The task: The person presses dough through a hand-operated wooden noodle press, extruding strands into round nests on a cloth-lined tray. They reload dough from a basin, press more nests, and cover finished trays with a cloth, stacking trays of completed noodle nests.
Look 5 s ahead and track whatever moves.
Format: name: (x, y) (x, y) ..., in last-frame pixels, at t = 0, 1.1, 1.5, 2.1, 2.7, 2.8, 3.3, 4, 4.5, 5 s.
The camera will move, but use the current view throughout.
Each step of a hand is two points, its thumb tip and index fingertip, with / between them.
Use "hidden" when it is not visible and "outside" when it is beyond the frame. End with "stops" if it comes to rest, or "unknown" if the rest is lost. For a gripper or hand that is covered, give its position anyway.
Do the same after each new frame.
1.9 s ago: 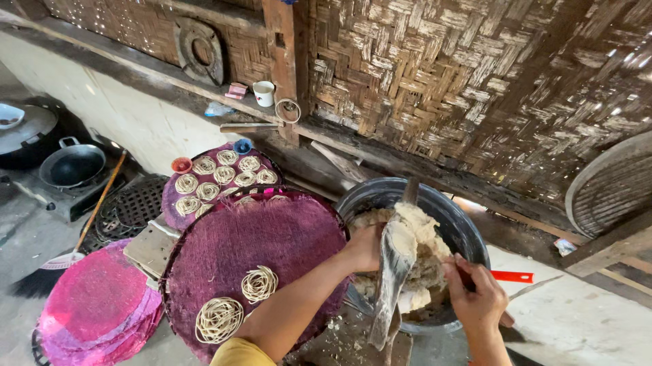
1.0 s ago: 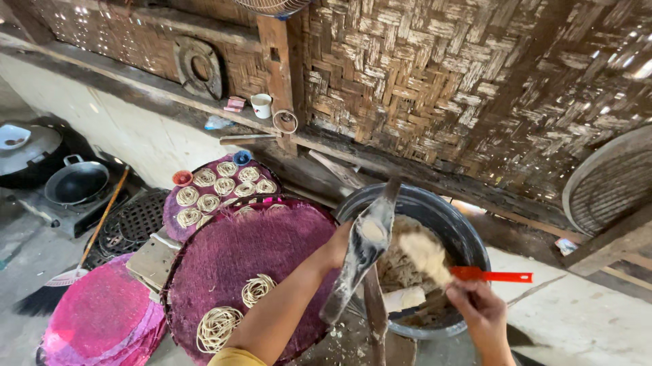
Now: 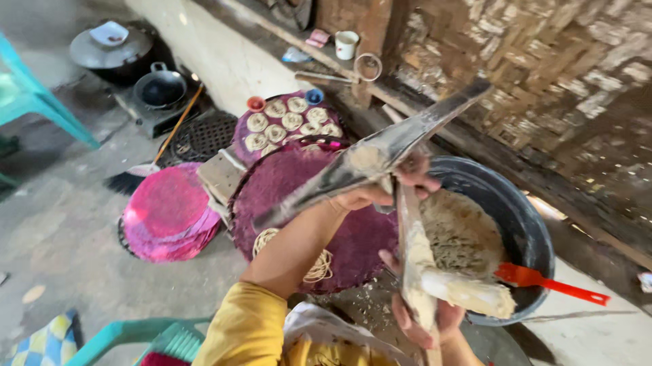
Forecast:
wooden noodle press barrel half with metal nozzle: (369, 159) (337, 230) (339, 210) (348, 206) (355, 239) (362, 237) (352, 240) (374, 230) (380, 244) (374, 237)
wooden noodle press plunger half with white peg: (418, 274) (355, 227) (379, 209) (375, 198) (384, 233) (393, 236) (379, 241) (408, 240) (412, 242) (406, 247)
left hand: (377, 189)/(398, 161) (323, 245)/(330, 221) (321, 216)/(345, 172) (279, 96)/(318, 83) (288, 124)/(330, 117) (294, 124)/(335, 117) (350, 219)/(358, 221) (338, 201)/(341, 186) (332, 114)/(379, 114) (324, 122)/(368, 117)
right hand: (465, 283)/(411, 254) (345, 272)/(359, 220) (391, 260)/(374, 233) (402, 229)/(399, 233) (423, 287)/(412, 269) (433, 298)/(423, 276) (396, 307)/(390, 278) (413, 300)/(409, 272) (437, 299)/(418, 288) (433, 316)/(429, 299)

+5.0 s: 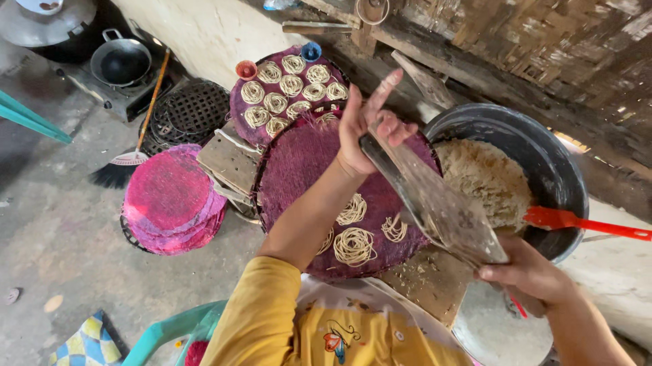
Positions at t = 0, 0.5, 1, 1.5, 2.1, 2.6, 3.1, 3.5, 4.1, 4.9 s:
wooden noodle press barrel half with metal nozzle: (416, 208) (404, 216) (430, 233) (433, 187) (428, 191) (413, 192) (430, 197) (431, 189) (421, 168) (242, 267)
wooden noodle press plunger half with white peg: (453, 216) (437, 221) (456, 233) (454, 182) (453, 189) (439, 194) (454, 198) (453, 191) (442, 160) (190, 246)
left hand: (349, 89)/(399, 76) (331, 90)/(384, 76) (374, 110)/(423, 108) (369, 44)/(424, 33) (364, 51)/(413, 43) (354, 73)/(398, 67) (441, 156)/(445, 158) (435, 170)/(432, 185) (421, 182)/(429, 146) (212, 222)/(212, 208)
right hand: (483, 276)/(471, 258) (466, 287)/(458, 259) (493, 290)/(472, 267) (478, 209)/(462, 228) (484, 220)/(479, 235) (471, 230)/(466, 241) (488, 240)/(485, 255) (482, 235)/(472, 238) (468, 209)/(451, 209) (433, 196)/(423, 186)

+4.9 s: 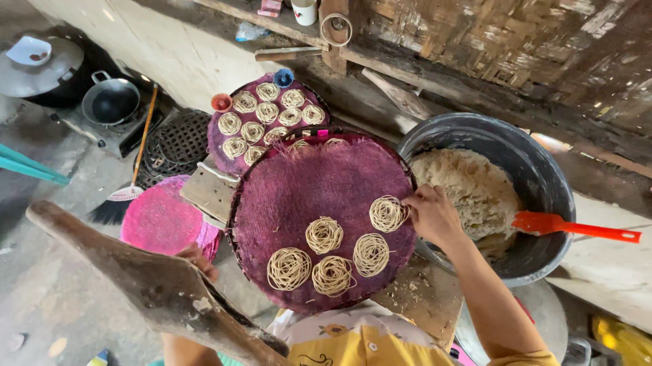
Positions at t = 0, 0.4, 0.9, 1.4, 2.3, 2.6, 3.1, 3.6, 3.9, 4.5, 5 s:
wooden noodle press barrel half with metal nozzle: (224, 305) (236, 304) (241, 295) (244, 295) (339, 206) (446, 185) (425, 199) (339, 161) (310, 167) (330, 230) (346, 253)
wooden noodle press plunger half with white peg: (168, 290) (181, 291) (191, 283) (198, 284) (362, 199) (474, 177) (643, 320) (490, 197) (456, 192) (407, 253) (410, 263)
dough spatula with brown wooden handle: hidden hidden hidden hidden (480, 263) (480, 263) (480, 263) (480, 263) (494, 263) (548, 228) (514, 252)
left hand: (189, 262)/(189, 247) (200, 259)/(204, 245) (204, 258)/(210, 244) (204, 257)/(215, 241) (326, 209)/(318, 204) (415, 210)/(418, 194) (407, 225)/(419, 208) (399, 185)/(390, 155) (368, 180)/(361, 162) (366, 248)/(364, 220) (370, 237)/(376, 231)
right hand: (416, 212)/(404, 202) (419, 205)/(408, 198) (419, 208)/(413, 202) (420, 209)/(409, 203) (398, 231)/(376, 244) (462, 176)/(479, 163) outside (472, 223)/(481, 206) (465, 259)/(465, 245) (555, 237)/(549, 229) (513, 258)/(509, 256)

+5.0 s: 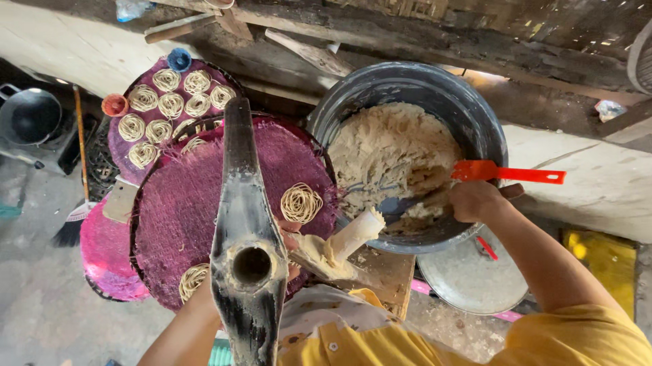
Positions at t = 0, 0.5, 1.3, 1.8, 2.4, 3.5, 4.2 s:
wooden noodle press barrel half with metal nozzle: (250, 264) (251, 269) (376, 204) (366, 178) (377, 188) (363, 174) (335, 147)
wooden noodle press plunger half with white peg: (324, 257) (322, 261) (356, 251) (359, 230) (360, 245) (355, 226) (352, 219)
dough spatula with brown wooden handle: (464, 201) (445, 211) (494, 168) (476, 218) (463, 198) (460, 191) (492, 184)
left hand: (271, 242)/(287, 229) (275, 259)/(287, 234) (366, 225)/(373, 190) (358, 196)/(352, 171) (369, 203)/(358, 180) (363, 193)/(355, 170) (351, 167)/(352, 158)
right hand: (459, 209)/(457, 207) (425, 219)/(424, 212) (515, 183)/(487, 165) (458, 231)/(448, 210) (455, 215)/(471, 204) (472, 208)/(480, 182) (480, 202)/(485, 188)

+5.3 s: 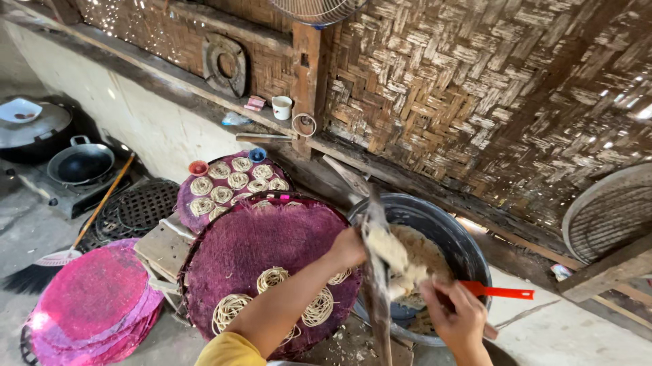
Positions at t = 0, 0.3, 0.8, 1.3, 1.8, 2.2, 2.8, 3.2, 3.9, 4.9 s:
wooden noodle press barrel half with metal nozzle: (375, 242) (316, 205) (308, 270) (303, 277) (310, 261) (318, 239) (320, 235) (325, 244) (308, 230) (335, 222)
wooden noodle press plunger half with white peg: (375, 300) (361, 274) (388, 268) (366, 250) (339, 254) (350, 231) (352, 218) (348, 231) (333, 223) (354, 212)
dough spatula with brown wooden handle: (433, 288) (454, 298) hidden hidden hidden hidden (424, 317) stops
left hand: (381, 244)/(379, 237) (343, 225)/(345, 204) (312, 284)/(325, 253) (302, 286)/(312, 261) (311, 276)/(323, 247) (319, 257)/(323, 231) (271, 149)/(295, 132) (244, 151)/(266, 156) (227, 144)/(249, 154) (266, 131)/(298, 126)
right hand: (432, 292)/(440, 287) (449, 299)/(455, 286) (418, 267)/(368, 261) (372, 259)/(347, 239) (329, 302)/(349, 236) (356, 294)/(356, 245) (396, 252)/(363, 263) (392, 265)/(381, 275) (387, 279)/(378, 269) (388, 245)/(384, 255)

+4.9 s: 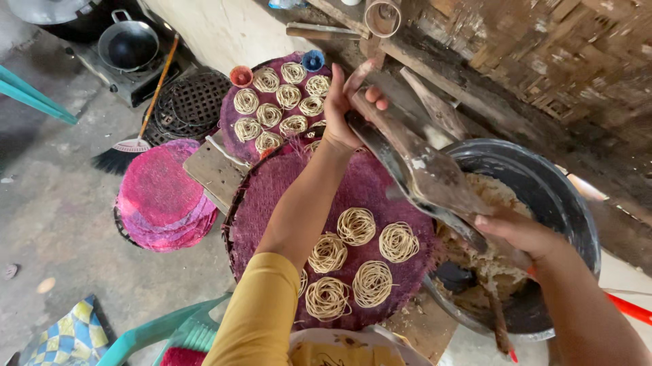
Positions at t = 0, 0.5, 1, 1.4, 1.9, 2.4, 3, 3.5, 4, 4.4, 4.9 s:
wooden noodle press barrel half with metal nozzle: (410, 186) (401, 184) (386, 172) (406, 204) (384, 164) (372, 153) (345, 146) (372, 174) (422, 153) (513, 206) (385, 238)
wooden noodle press plunger half with white peg: (438, 178) (432, 181) (422, 176) (435, 206) (409, 154) (397, 143) (376, 144) (397, 167) (450, 139) (614, 211) outside
left hand: (329, 47)/(380, 39) (312, 50)/(361, 38) (296, 47)/(347, 37) (334, 84)/(380, 83) (285, 18)/outside (262, 28)/(311, 0) (236, 26)/outside (281, 61)/(326, 43) (409, 164)/(418, 124) (474, 224)/(473, 210) (400, 275)/(400, 255)
right hand: (472, 219)/(459, 221) (479, 236)/(468, 223) (461, 234)/(460, 220) (469, 255)/(464, 247) (454, 179)/(437, 189) (444, 168)/(441, 189) (425, 174)/(423, 180) (433, 189)/(436, 202) (479, 193)/(450, 206) (555, 239)/(612, 221) outside

